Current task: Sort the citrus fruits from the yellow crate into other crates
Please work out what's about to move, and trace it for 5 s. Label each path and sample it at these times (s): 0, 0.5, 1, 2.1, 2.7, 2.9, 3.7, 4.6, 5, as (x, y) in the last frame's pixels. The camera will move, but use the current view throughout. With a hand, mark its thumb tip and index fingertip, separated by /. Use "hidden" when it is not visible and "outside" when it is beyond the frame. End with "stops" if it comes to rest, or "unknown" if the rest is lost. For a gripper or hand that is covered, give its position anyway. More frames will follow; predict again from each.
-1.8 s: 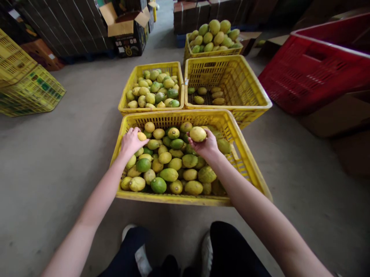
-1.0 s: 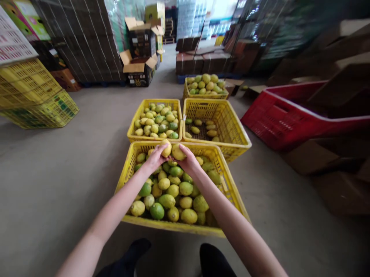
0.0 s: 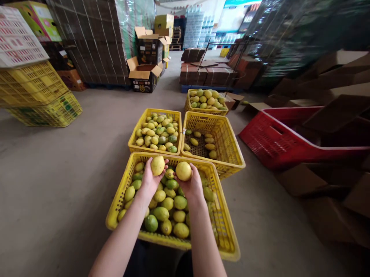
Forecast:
yellow lemon: (158, 165) (161, 168) (164, 167) (162, 167) (160, 160) (162, 158) (165, 160) (163, 166) (164, 167)
large pale yellow lemon: (183, 171) (180, 171) (182, 172) (181, 170) (182, 169) (187, 167) (188, 163) (187, 167) (181, 169)
left hand: (152, 158)/(160, 157) (159, 159)/(160, 159) (158, 160)/(163, 161) (157, 162)/(169, 163) (161, 157)/(159, 159) (170, 162)/(158, 154) (172, 163)/(166, 156) (159, 157)/(163, 155) (158, 156)/(167, 158)
right hand: (186, 162)/(183, 164) (185, 160)/(179, 165) (189, 162)/(186, 165) (186, 164)/(181, 163) (188, 162)/(184, 166) (178, 164)/(193, 161) (183, 163)/(193, 160) (195, 159)/(187, 163) (187, 160)/(182, 164)

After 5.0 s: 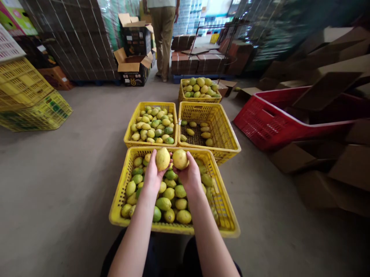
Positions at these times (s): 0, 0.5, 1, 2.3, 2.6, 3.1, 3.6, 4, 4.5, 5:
large pale yellow lemon: (180, 159) (181, 161) (189, 163) (183, 166) (183, 164) (181, 162) (179, 162) (181, 163) (182, 165) (178, 168)
left hand: (156, 149)/(165, 150) (157, 150)/(164, 149) (157, 153)/(164, 153) (154, 156)/(158, 150) (159, 151)/(162, 146) (153, 152)/(159, 149) (156, 151)/(160, 145) (155, 156)/(156, 146) (153, 157)/(154, 151) (152, 158)/(152, 153)
right hand: (185, 150)/(180, 154) (187, 151)/(181, 155) (193, 155)/(186, 152) (187, 159)/(187, 155) (188, 158)/(186, 153) (186, 157)/(184, 155) (184, 154)/(181, 154) (187, 154)/(185, 153) (187, 154)/(187, 154) (181, 156)/(183, 156)

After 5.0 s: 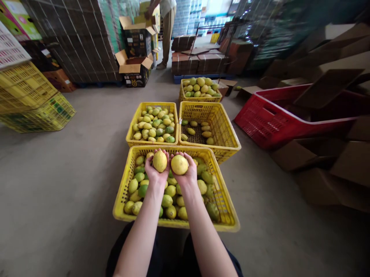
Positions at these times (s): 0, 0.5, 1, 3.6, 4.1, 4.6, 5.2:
large pale yellow lemon: (179, 165) (180, 164) (179, 163) (184, 167) (188, 168) (213, 136) hidden
right hand: (182, 153)/(183, 153) (183, 154)/(183, 153) (182, 156)/(181, 151) (190, 162)/(186, 157) (189, 160)/(188, 157) (221, 136)/(214, 133) (176, 179)/(175, 180)

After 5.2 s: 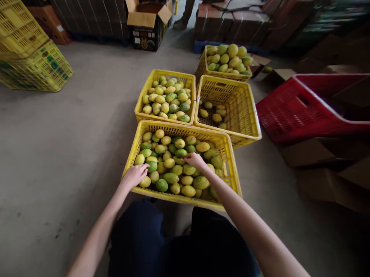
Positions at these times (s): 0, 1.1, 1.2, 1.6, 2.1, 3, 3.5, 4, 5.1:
large bumpy green lemon: hidden (183, 135) (191, 127) (234, 152) (231, 151) (229, 151) (224, 151) (220, 150) (228, 143)
left hand: (146, 170)/(149, 167) (146, 169)/(150, 167) (146, 168)/(150, 166) (155, 155)/(157, 155) (160, 158)/(155, 157) (153, 161)/(154, 157) (155, 164)/(153, 164) (150, 167)/(153, 158) (193, 120)/(205, 120)
right hand: (185, 160)/(185, 161) (185, 136)/(189, 139) (196, 126)/(197, 129) (244, 137)/(237, 137) (242, 139)/(234, 139) (239, 141)/(232, 140) (233, 141)/(225, 139) (229, 141)/(222, 139) (243, 133)/(233, 132)

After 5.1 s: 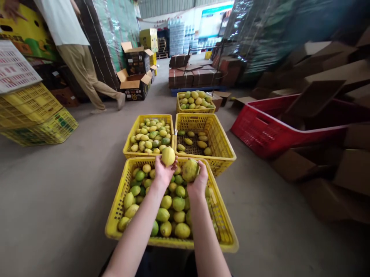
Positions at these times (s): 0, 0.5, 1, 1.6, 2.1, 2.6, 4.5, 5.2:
large bumpy green lemon: (190, 170) (185, 174) (178, 169) (181, 171) (182, 175) (180, 173) (173, 161) (173, 165)
smooth yellow lemon: (168, 156) (171, 173) (165, 169) (166, 171) (166, 174) (165, 174) hidden (159, 162)
left hand: (162, 154)/(171, 153) (163, 163)/(170, 166) (159, 162)/(167, 159) (168, 167)/(172, 166) (170, 167)/(173, 169) (168, 163)/(168, 167) unknown
right hand: (198, 160)/(192, 160) (193, 163)/(189, 167) (183, 162)/(179, 159) (183, 169)/(180, 161) (179, 170)/(177, 166) (176, 167)/(174, 164) (176, 162)/(177, 152) (171, 168)/(180, 161)

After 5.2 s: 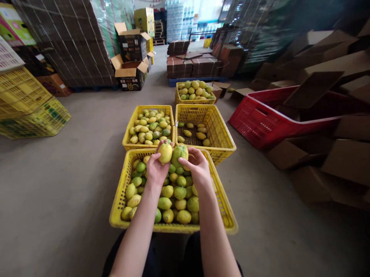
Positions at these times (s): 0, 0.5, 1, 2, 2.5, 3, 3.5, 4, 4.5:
large bumpy green lemon: (180, 156) (184, 163) (185, 162) (188, 154) (187, 159) (182, 155) (194, 159) (195, 159) (175, 168)
smooth yellow lemon: (165, 153) (172, 157) (172, 154) (169, 154) (166, 157) (165, 155) (160, 182) (134, 133) (134, 133)
left hand: (160, 152)/(162, 140) (167, 151)/(168, 145) (166, 151)/(172, 146) (162, 149)/(166, 143) (159, 149)/(163, 142) (159, 151)/(162, 144) (168, 176)/(166, 176) (140, 139)/(138, 141) (140, 189)/(143, 180)
right hand: (178, 159)/(186, 151) (188, 150)/(191, 154) (191, 156)/(190, 151) (196, 151)/(193, 147) (192, 152)/(188, 149) (185, 151)/(183, 148) (200, 151)/(198, 152) (201, 152)/(198, 152) (177, 161)/(178, 162)

